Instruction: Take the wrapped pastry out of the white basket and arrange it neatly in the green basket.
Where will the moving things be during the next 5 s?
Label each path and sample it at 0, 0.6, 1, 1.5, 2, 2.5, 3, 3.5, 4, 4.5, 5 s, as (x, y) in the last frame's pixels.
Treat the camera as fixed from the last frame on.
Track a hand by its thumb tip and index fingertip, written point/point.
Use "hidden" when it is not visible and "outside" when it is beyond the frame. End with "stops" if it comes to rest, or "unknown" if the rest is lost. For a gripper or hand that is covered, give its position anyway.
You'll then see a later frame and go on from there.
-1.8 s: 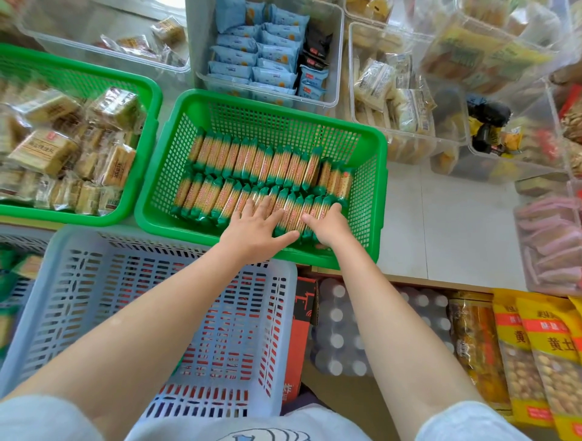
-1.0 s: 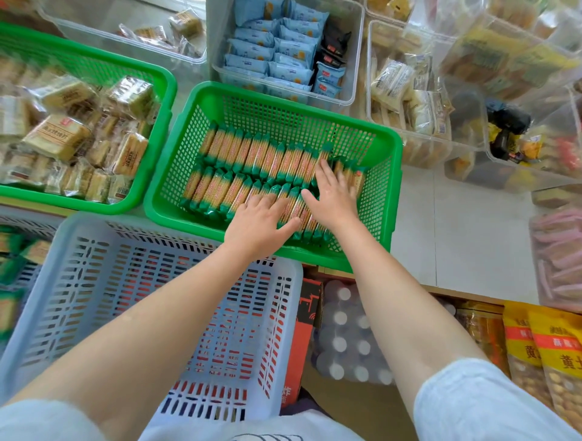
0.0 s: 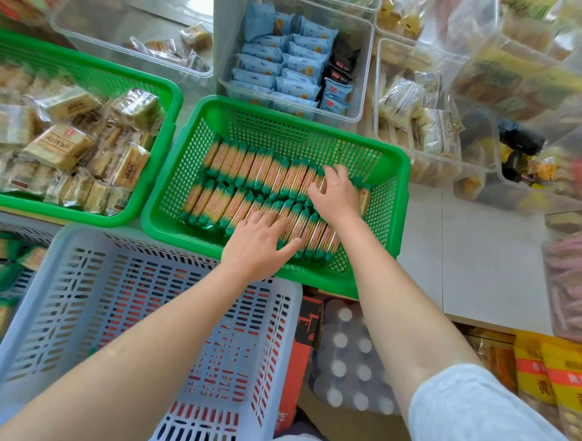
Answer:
bunch of green-edged cracker packets: hidden hidden (125, 385) (120, 368) (122, 364) (129, 335) (271, 295) (333, 255) (360, 232) (349, 233) (345, 238)
left hand: (299, 236)/(288, 213) (297, 236)/(287, 217) (174, 286)/(182, 286) (87, 373)/(100, 343) (98, 375)/(94, 364) (147, 301)/(160, 297) (289, 273)/(279, 268) (334, 230)/(338, 253) (313, 241)/(315, 233) (296, 237)/(294, 231) (296, 237)/(293, 232)
right hand: (311, 181)/(326, 167) (310, 200)/(325, 181) (228, 323)/(220, 338) (138, 373)/(170, 334) (144, 365)/(165, 356) (170, 326)/(191, 311) (285, 289)/(286, 267) (327, 251)/(323, 242) (354, 237)/(379, 222) (344, 237)/(359, 244) (340, 236)/(355, 214)

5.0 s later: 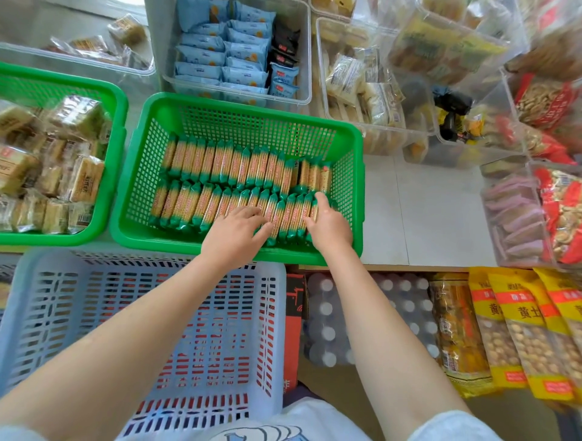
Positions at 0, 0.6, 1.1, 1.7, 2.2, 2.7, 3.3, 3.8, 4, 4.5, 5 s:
left hand: (270, 222)/(265, 218) (269, 222)/(264, 218) (276, 229)/(275, 200) (295, 206)/(292, 184) (294, 206)/(295, 185) (276, 205)/(274, 199) outside outside outside outside outside
right hand: (310, 214)/(320, 192) (314, 209)/(320, 198) (310, 203)/(314, 189) (311, 218)/(318, 200) (319, 210)/(315, 197) (302, 224)/(303, 225) (60, 363)/(60, 371) outside outside outside outside

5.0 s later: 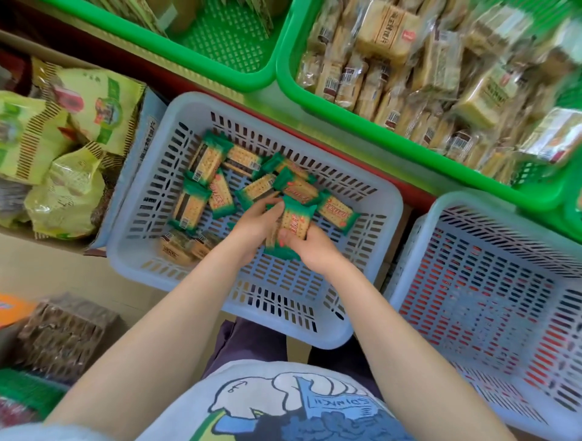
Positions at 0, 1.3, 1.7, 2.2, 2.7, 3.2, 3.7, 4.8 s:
bunch of green-edged cracker packets: (291, 225) (458, 203) outside outside outside stops
bunch of green-edged cracker packets: hidden hidden (257, 228) (257, 228) (257, 228) (257, 228) (257, 228) (236, 217)
left hand: (284, 199)/(283, 199) (467, 141)/(511, 185) outside outside outside (336, 197)/(315, 220) (237, 216)/(232, 217) (225, 191)/(242, 203)
right hand: (281, 228)/(282, 225) (497, 208)/(493, 174) outside outside outside (372, 211)/(367, 208) (312, 227)/(337, 214) (226, 225)/(245, 211)

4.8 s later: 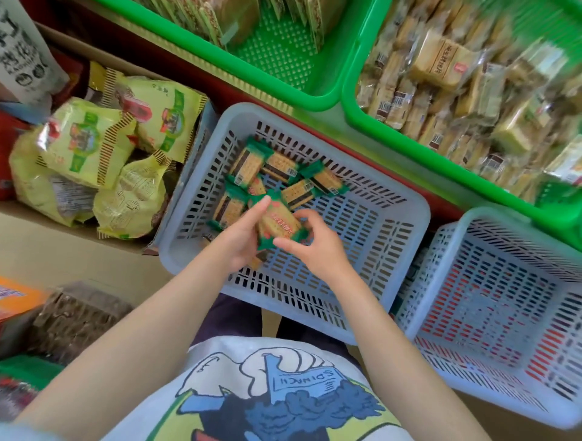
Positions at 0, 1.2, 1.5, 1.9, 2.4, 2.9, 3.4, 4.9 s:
bunch of green-edged cracker packets: (278, 222) (233, 237) (231, 238) (305, 204) (569, 250) outside outside hidden
left hand: (276, 200)/(285, 209) (239, 217)/(238, 216) (234, 219)/(236, 216) (285, 175)/(292, 179) outside/(576, 212) outside outside (220, 259)/(188, 217)
right hand: (277, 232)/(290, 218) (289, 185)/(294, 202) (271, 180)/(285, 194) (331, 196)/(338, 190) outside outside outside (276, 252)/(277, 246)

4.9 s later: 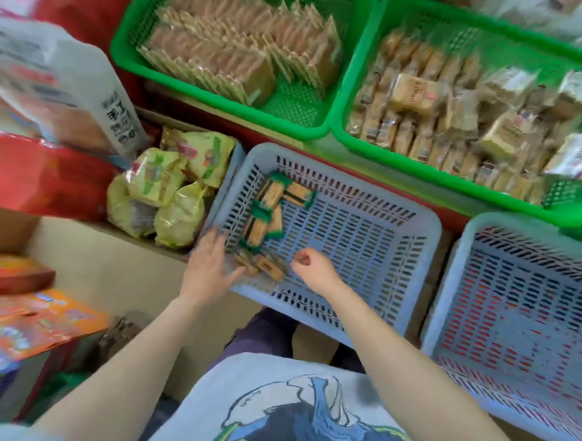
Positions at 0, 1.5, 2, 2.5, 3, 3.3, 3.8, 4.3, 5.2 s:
bunch of clear-wrapped brown pastries: (260, 265) (223, 273) (311, 199) (533, 215) (556, 160) (548, 159) stops
left hand: (244, 265)/(220, 231) (213, 275)/(215, 272) (312, 194)/(316, 197) (566, 168)/(528, 197) (465, 203)/(447, 160) (467, 205)/(446, 159) (286, 230)/(268, 204) (232, 248)/(222, 214) (232, 249)/(224, 220)
right hand: (291, 260)/(294, 258) (232, 259)/(256, 258) (295, 219)/(321, 196) (573, 226)/(549, 231) (552, 179)/outside (517, 185)/(546, 150) (381, 218)/(372, 225) (288, 185)/(316, 186) (265, 184)/(290, 188)

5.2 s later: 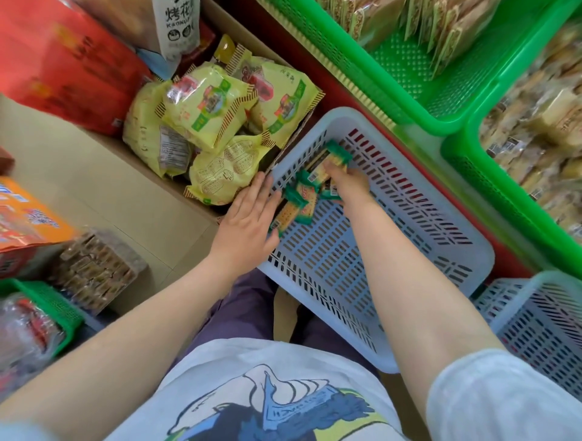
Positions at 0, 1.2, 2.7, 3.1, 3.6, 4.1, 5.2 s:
bunch of green-edged cracker packets: (323, 171) (299, 200) (323, 230) (455, 251) outside outside outside
left hand: (273, 224)/(271, 187) (261, 256)/(246, 221) (326, 204)/(295, 182) (481, 227)/(473, 235) outside outside outside
right hand: (326, 158)/(345, 168) (288, 189)/(331, 187) (323, 212)/(311, 208) (519, 224)/(492, 221) outside outside outside

